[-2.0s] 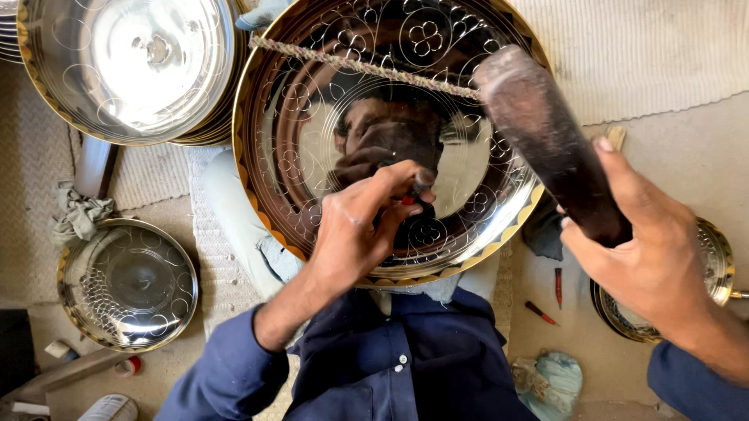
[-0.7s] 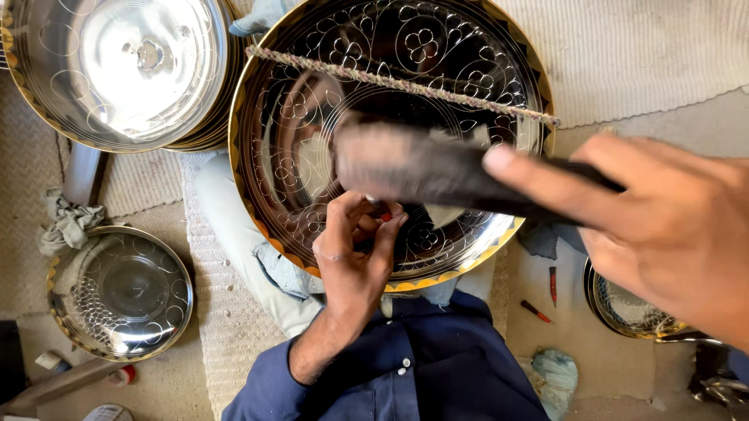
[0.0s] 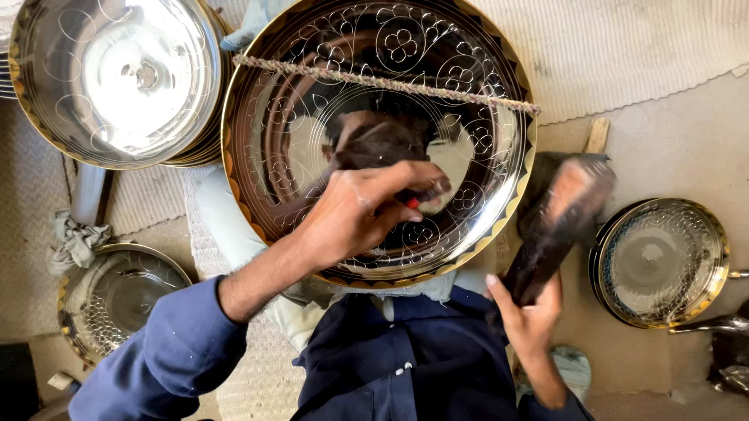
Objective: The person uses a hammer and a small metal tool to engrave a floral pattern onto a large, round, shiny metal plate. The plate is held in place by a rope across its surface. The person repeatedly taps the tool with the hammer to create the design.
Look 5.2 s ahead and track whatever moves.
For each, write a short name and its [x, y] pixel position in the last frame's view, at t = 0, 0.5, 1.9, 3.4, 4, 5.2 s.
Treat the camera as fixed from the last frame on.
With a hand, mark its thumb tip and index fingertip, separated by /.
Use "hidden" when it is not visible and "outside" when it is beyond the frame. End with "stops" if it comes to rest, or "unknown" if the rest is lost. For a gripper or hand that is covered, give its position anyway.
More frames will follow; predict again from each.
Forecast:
dark wooden mallet: [550, 240] [655, 298] [534, 290] [529, 187] [506, 201] [524, 256]
small metal chisel with red band: [421, 196] [428, 202] [444, 253] [411, 195] [411, 203] [430, 214]
left hand: [423, 211]/[439, 174] [417, 212]/[449, 180] [412, 250]/[480, 253] [392, 203]/[420, 166] [401, 207]/[427, 172] [414, 225]/[455, 193]
right hand: [492, 279]/[517, 256] [577, 281]/[704, 259] [494, 294]/[546, 284] [544, 243]/[569, 181] [541, 247]/[544, 179] [506, 280]/[566, 262]

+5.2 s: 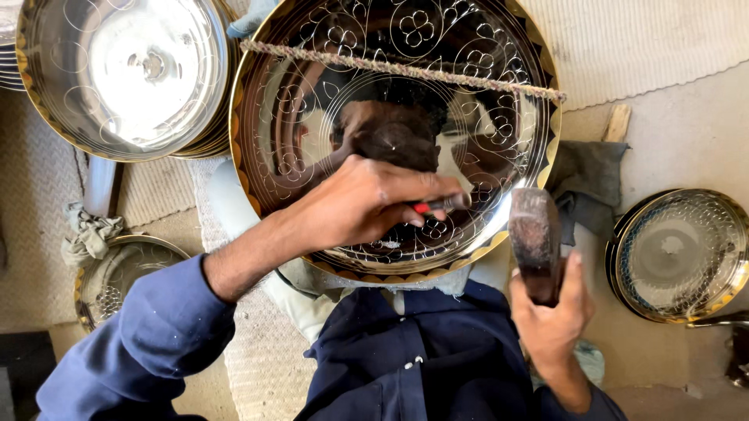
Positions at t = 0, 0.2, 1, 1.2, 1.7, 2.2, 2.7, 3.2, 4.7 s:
dark wooden mallet: [536, 248] [637, 280] [507, 178] [482, 169] [543, 194] [518, 276] [531, 267] [511, 234] [541, 193]
small metal chisel with red band: [435, 206] [439, 213] [405, 187] [379, 190] [417, 197] [435, 242] [424, 197] [425, 210] [409, 202]
left hand: [420, 217]/[462, 184] [418, 224]/[465, 194] [394, 203]/[410, 165] [381, 201]/[376, 156] [393, 208]/[430, 175] [413, 244]/[472, 233] [402, 213]/[438, 182] [405, 224]/[443, 195] [390, 215]/[423, 179]
right hand: [517, 274]/[581, 254] [552, 271]/[649, 262] [549, 226]/[550, 157] [559, 211]/[532, 134] [548, 258]/[550, 195] [501, 293]/[545, 266] [510, 285]/[557, 268] [539, 269]/[588, 230] [538, 255]/[555, 191]

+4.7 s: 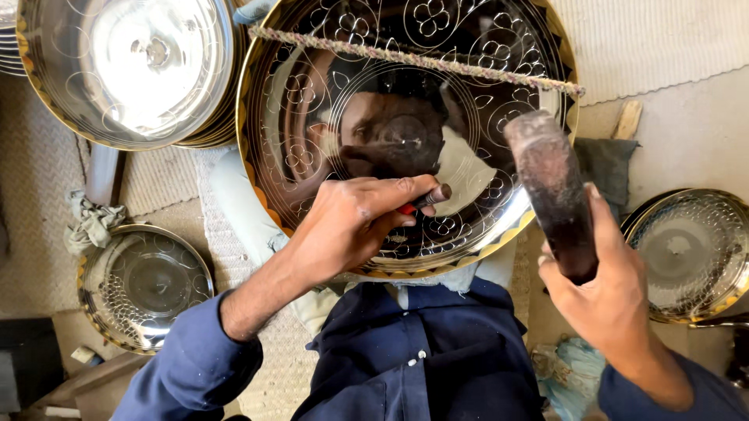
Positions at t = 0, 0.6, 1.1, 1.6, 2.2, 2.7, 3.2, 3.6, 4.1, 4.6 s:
dark wooden mallet: [554, 196] [676, 168] [505, 187] [535, 169] [534, 257] [550, 326] [499, 295] [538, 278] [523, 188] [523, 164]
small metal chisel with red band: [419, 202] [404, 196] [373, 195] [398, 201] [435, 239] [439, 252] [437, 268] [433, 202] [370, 198] [390, 200]
left hand: [398, 215]/[434, 180] [388, 209]/[414, 170] [377, 207]/[375, 165] [383, 213]/[406, 179] [417, 246]/[460, 235] [420, 260]/[473, 257] [422, 273]/[471, 279] [422, 217]/[448, 193] [380, 215]/[365, 175] [390, 225]/[391, 179]
right hand: [547, 259]/[569, 195] [568, 232]/[627, 182] [559, 209]/[511, 143] [580, 213]/[598, 147] [513, 289]/[561, 249] [490, 287]/[513, 285] [502, 298]/[533, 296] [499, 293]/[560, 277] [561, 232]/[612, 188] [565, 239]/[543, 166]

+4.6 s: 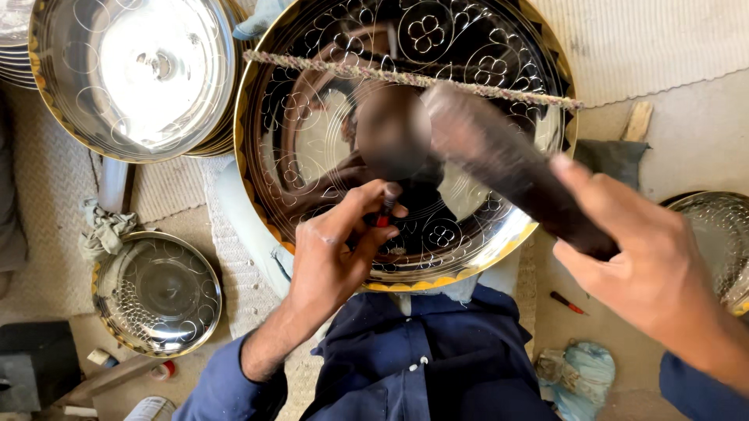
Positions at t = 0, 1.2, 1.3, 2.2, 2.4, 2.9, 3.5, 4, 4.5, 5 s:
dark wooden mallet: [518, 172] [600, 311] [528, 294] [501, 209] [596, 127] [493, 194] [507, 274] [652, 341] [573, 260] [507, 235]
small metal chisel with red band: [386, 209] [440, 265] [439, 267] [367, 216] [368, 216] [399, 216] [440, 267] [449, 267] [444, 251] [423, 230]
left hand: [386, 233]/[386, 189] [419, 269]/[471, 260] [413, 272]/[469, 261] [382, 231]/[360, 194] [382, 232]/[359, 195] [403, 239]/[403, 191] [405, 267]/[466, 256] [425, 271]/[481, 263] [419, 261]/[469, 242] [408, 248]/[437, 203]
right hand: [563, 247]/[538, 174] [521, 316]/[593, 297] [515, 312]/[557, 295] [556, 248]/[555, 201] [558, 228]/[600, 145] [565, 255]/[523, 175] [517, 316]/[549, 270] [552, 326]/[656, 322] [533, 309]/[573, 263] [546, 281]/[560, 216]

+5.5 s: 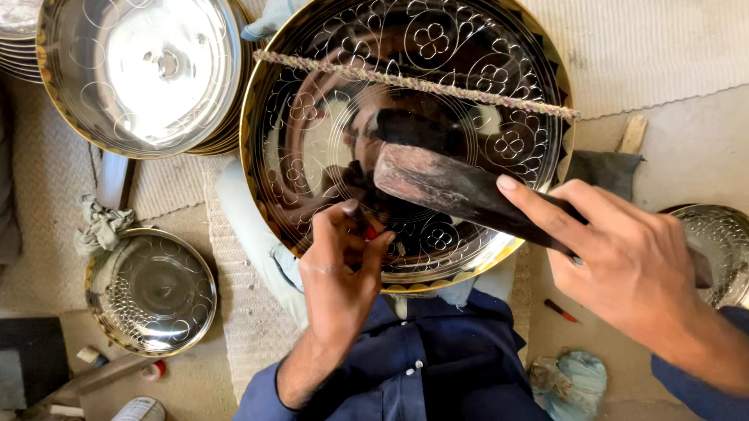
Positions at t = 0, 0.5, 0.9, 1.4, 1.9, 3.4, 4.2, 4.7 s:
dark wooden mallet: [503, 205] [467, 129] [483, 201] [516, 197] [516, 260] [533, 233] [488, 198] [496, 208]
small metal chisel with red band: [363, 225] [356, 229] [373, 231] [412, 219] [444, 247] [440, 229] [397, 215] [393, 225]
left hand: [385, 232]/[354, 208] [379, 233]/[346, 219] [391, 234]/[362, 226] [409, 243]/[417, 196] [421, 260]/[461, 236] [414, 245]/[455, 206] [399, 233]/[393, 186] [405, 232]/[391, 199]
right hand: [570, 239]/[512, 182] [561, 211]/[537, 122] [571, 223]/[469, 162] [565, 253]/[542, 168] [533, 306]/[567, 253] [553, 282]/[576, 219] [562, 238]/[518, 174] [574, 238]/[534, 177]

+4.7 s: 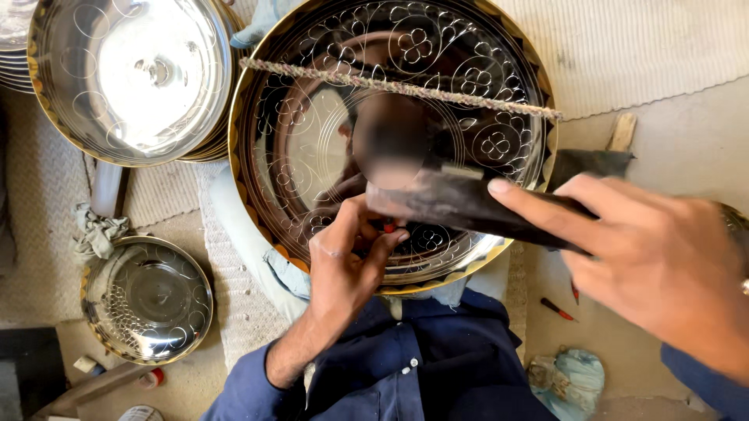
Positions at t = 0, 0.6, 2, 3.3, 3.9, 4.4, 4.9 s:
dark wooden mallet: [486, 207] [543, 253] [478, 168] [596, 233] [506, 275] [567, 280] [525, 258]
small metal chisel with red band: [385, 226] [449, 246] [385, 210] [427, 220] [445, 253] [439, 226] [435, 235]
left hand: [397, 233]/[383, 200] [435, 256]/[480, 238] [387, 221]/[387, 187] [415, 234]/[446, 200] [428, 259]/[481, 249] [420, 239]/[468, 212] [415, 242]/[467, 223]
right hand: [562, 236]/[522, 177] [539, 285]/[579, 249] [542, 219]/[508, 145] [530, 303]/[567, 245] [518, 302]/[560, 288] [523, 296]/[594, 278] [542, 280]/[579, 259]

